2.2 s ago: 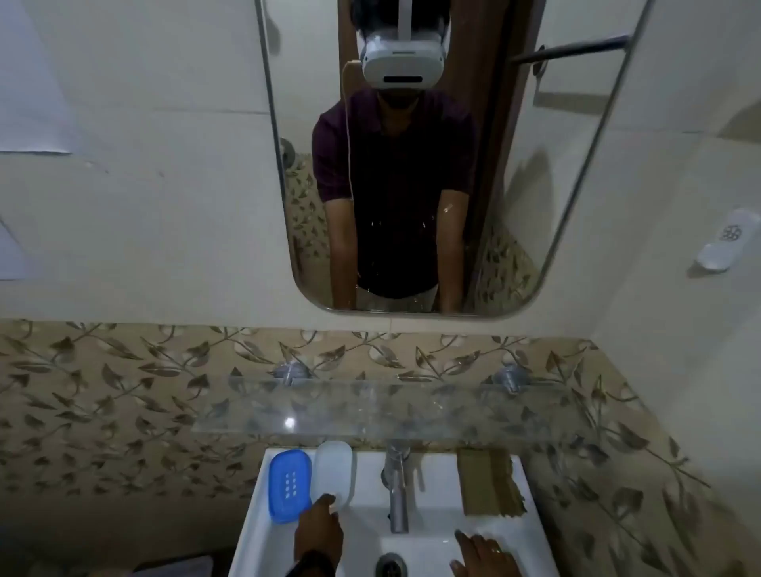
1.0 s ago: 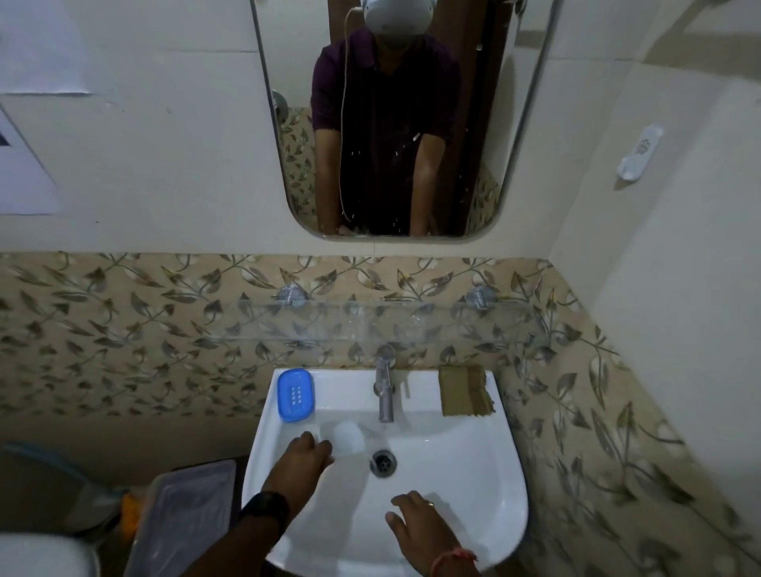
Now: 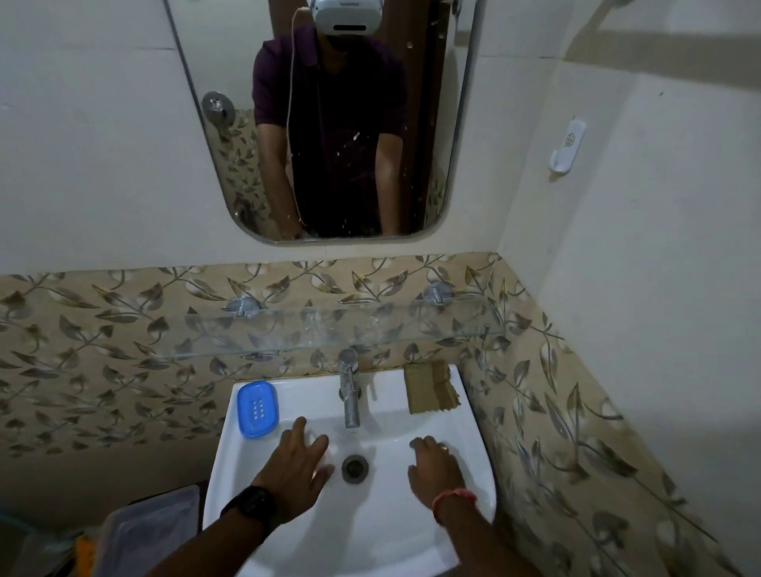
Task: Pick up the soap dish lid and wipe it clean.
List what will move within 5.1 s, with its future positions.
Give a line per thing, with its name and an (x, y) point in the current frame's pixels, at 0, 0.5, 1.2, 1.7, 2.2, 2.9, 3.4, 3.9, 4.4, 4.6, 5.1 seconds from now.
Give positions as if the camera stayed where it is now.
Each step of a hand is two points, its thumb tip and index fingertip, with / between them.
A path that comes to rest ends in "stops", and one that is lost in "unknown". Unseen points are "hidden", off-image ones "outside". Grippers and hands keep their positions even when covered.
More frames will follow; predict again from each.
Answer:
white soap dish lid: (307, 438) (304, 474) (326, 470) (322, 396) (330, 366) (332, 355) (334, 353) (317, 342) (327, 348) (328, 343) (324, 340)
olive-brown cloth: (430, 388) (426, 384) (414, 425) (344, 363) (341, 364) (349, 350) (344, 346) (325, 379) (338, 330) (350, 398) (340, 330)
left hand: (335, 460)/(325, 444) (323, 475)/(301, 473) (342, 473)/(318, 443) (309, 355)/(325, 339) (312, 322)/(336, 315) (318, 308)/(338, 299) (317, 310)/(337, 300) (296, 295)/(319, 292) (315, 298)/(340, 296) (313, 295)/(330, 288) (316, 293)/(340, 283)
right hand: (413, 463)/(411, 442) (426, 416)/(424, 380) (416, 415)/(409, 409) (350, 362)/(338, 344) (330, 361)/(318, 364) (329, 355)/(320, 374) (343, 347)/(337, 362) (346, 391)/(332, 417) (340, 342)/(334, 334) (336, 384)/(330, 402) (320, 328)/(304, 325)

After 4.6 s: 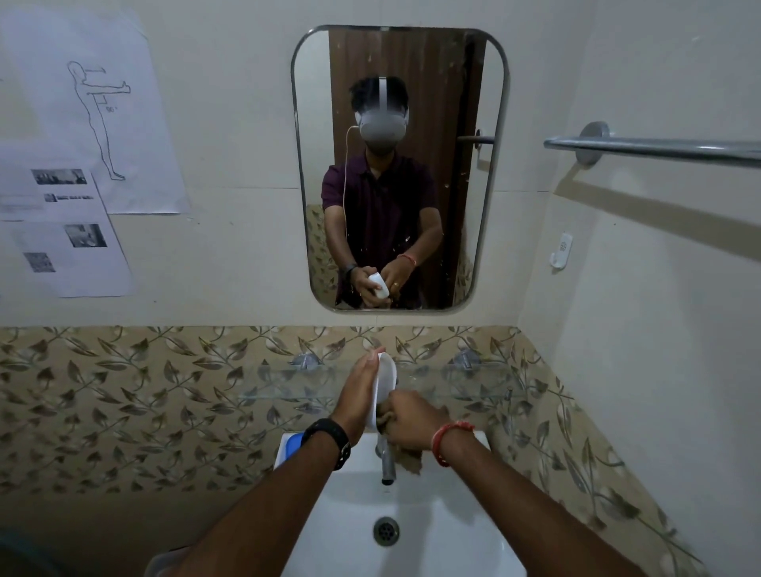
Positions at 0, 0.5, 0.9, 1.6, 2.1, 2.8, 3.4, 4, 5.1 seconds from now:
white soap dish lid: (383, 388) (381, 384) (389, 394) (384, 395) (389, 396) (387, 396) (390, 400) (379, 396) (371, 414)
olive-brown cloth: (397, 435) (393, 377) (393, 390) (392, 372) (397, 385) (392, 398) (397, 392) (394, 357) (367, 368)
left hand: (375, 349)/(385, 346) (377, 348)/(395, 342) (384, 356)/(402, 365) (377, 361)/(404, 371) (382, 361)/(398, 361) (378, 364)/(396, 363) (385, 364)/(398, 358) (376, 349)/(382, 352) (354, 365)/(380, 379)
right hand: (388, 421)/(383, 434) (380, 373)/(369, 370) (388, 394)/(390, 403) (383, 379)/(377, 373) (395, 393)/(386, 393) (393, 399)/(382, 400) (388, 391)/(381, 388) (391, 360)/(379, 347) (383, 386)/(369, 355)

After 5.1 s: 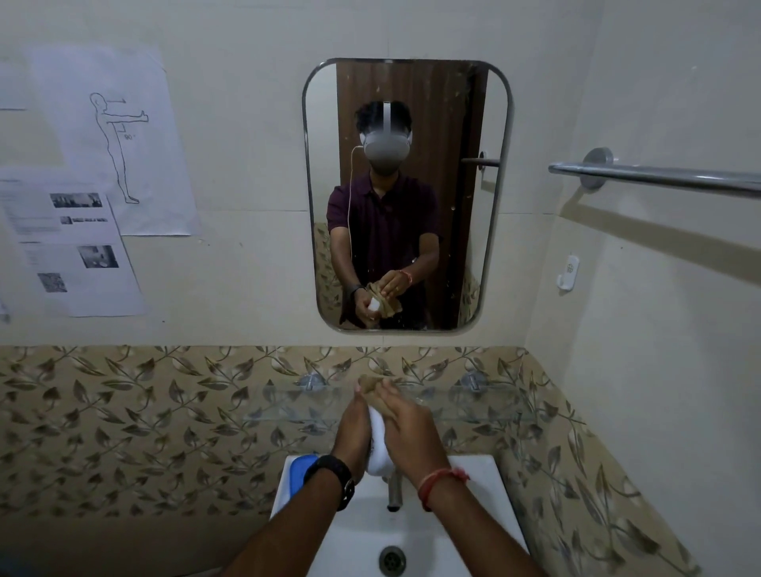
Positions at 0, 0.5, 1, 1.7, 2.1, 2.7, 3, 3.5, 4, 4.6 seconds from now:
white soap dish lid: (378, 438) (377, 438) (379, 408) (391, 387) (389, 382) (401, 377) (400, 382) (399, 396) (398, 391) (409, 387)
olive-brown cloth: (375, 391) (375, 391) (400, 393) (431, 397) (430, 395) (423, 399) (429, 396) (422, 390) (411, 392) (427, 423)
left hand: (361, 387)/(387, 402) (366, 387)/(388, 402) (347, 387)/(370, 390) (353, 370)/(373, 368) (350, 372)/(366, 369) (379, 376)/(392, 371) (379, 379)/(392, 373) (386, 392)/(397, 387) (380, 385)/(393, 379) (377, 385)/(389, 376)
right hand: (391, 410)/(376, 378) (391, 411)/(375, 381) (403, 408)/(395, 377) (422, 404)/(427, 383) (418, 405)/(429, 385) (410, 412)/(422, 384) (420, 419)/(430, 380) (414, 419)/(407, 379) (426, 428)/(409, 385) (434, 402)/(432, 381)

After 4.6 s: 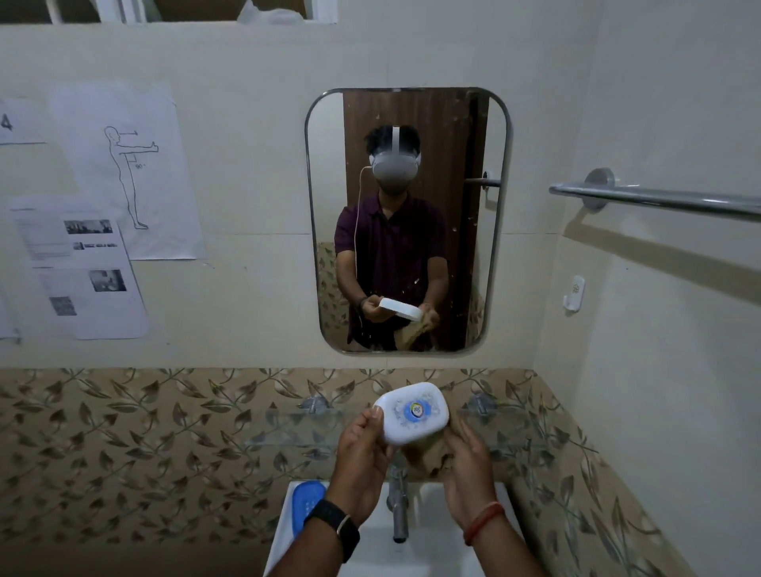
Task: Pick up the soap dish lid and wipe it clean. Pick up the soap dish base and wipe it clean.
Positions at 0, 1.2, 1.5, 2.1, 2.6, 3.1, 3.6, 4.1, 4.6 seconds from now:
white soap dish lid: (411, 413) (404, 420) (399, 424) (376, 432) (359, 437) (374, 460) (375, 482) (341, 511) (349, 506)
olive-brown cloth: (430, 450) (437, 417) (425, 440) (402, 442) (391, 480) (390, 457) (413, 520) (455, 529) hidden
left hand: (378, 410)/(391, 400) (380, 433)/(385, 425) (379, 439)/(384, 436) (386, 410)/(379, 406) (367, 411)/(384, 421) (377, 431)/(399, 438) (377, 457)/(381, 454) (363, 532)/(341, 495) unknown
right hand: (438, 428)/(436, 405) (430, 422)/(443, 401) (403, 446)/(424, 429) (388, 448)/(389, 418) (405, 487)/(381, 475) (382, 458)/(368, 441) (399, 501)/(394, 505) (459, 516)/(441, 502) unknown

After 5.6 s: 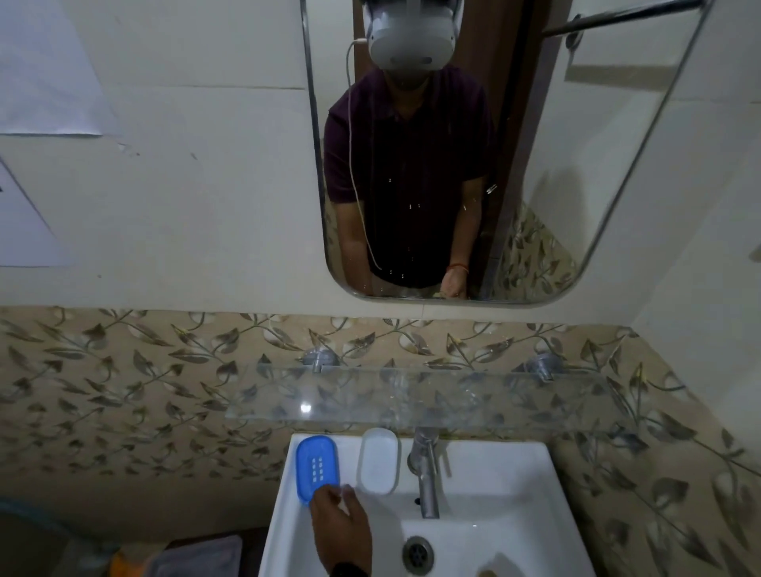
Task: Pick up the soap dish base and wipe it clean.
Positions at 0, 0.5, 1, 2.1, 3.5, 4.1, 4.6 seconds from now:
blue slotted soap dish base: hidden hidden hidden (391, 550) (394, 556) (404, 559) (388, 556)
olive-brown cloth: hidden hidden hidden (408, 539) (432, 546) (447, 575) outside

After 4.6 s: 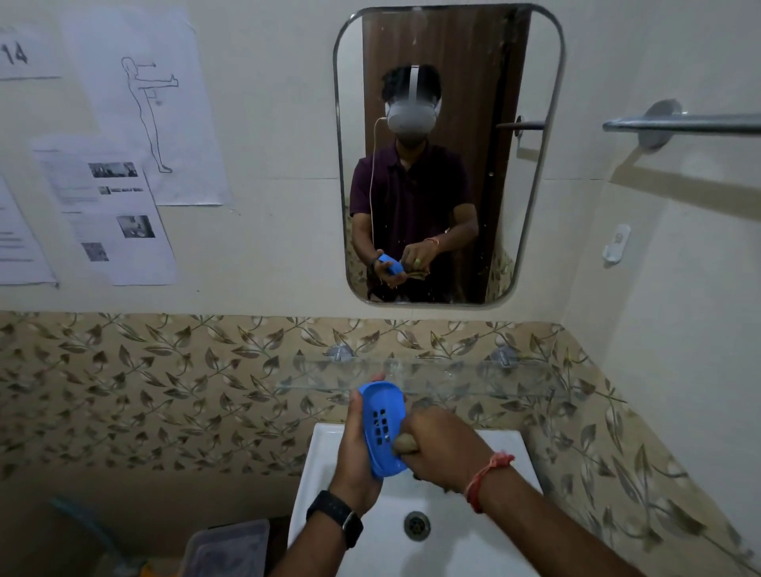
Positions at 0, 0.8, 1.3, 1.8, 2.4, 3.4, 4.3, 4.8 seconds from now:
blue slotted soap dish base: (383, 428) (383, 424) (377, 415) (379, 401) (385, 406) (383, 403) (374, 389) (412, 400)
olive-brown cloth: (407, 444) (388, 408) (381, 412) (393, 429) (403, 435) (421, 458) (419, 446) (437, 387)
left hand: (362, 392)/(390, 382) (364, 383)/(397, 378) (353, 376)/(389, 370) (356, 358)/(388, 353) (360, 360)/(394, 356) (360, 365)/(391, 357) (354, 359)/(368, 351) (394, 378)/(414, 383)
right hand: (405, 442)/(406, 449) (375, 406)/(375, 420) (371, 413)/(372, 426) (382, 426)/(398, 442) (397, 433)/(405, 442) (398, 434)/(407, 439) (415, 413)/(410, 406) (427, 385)/(428, 365)

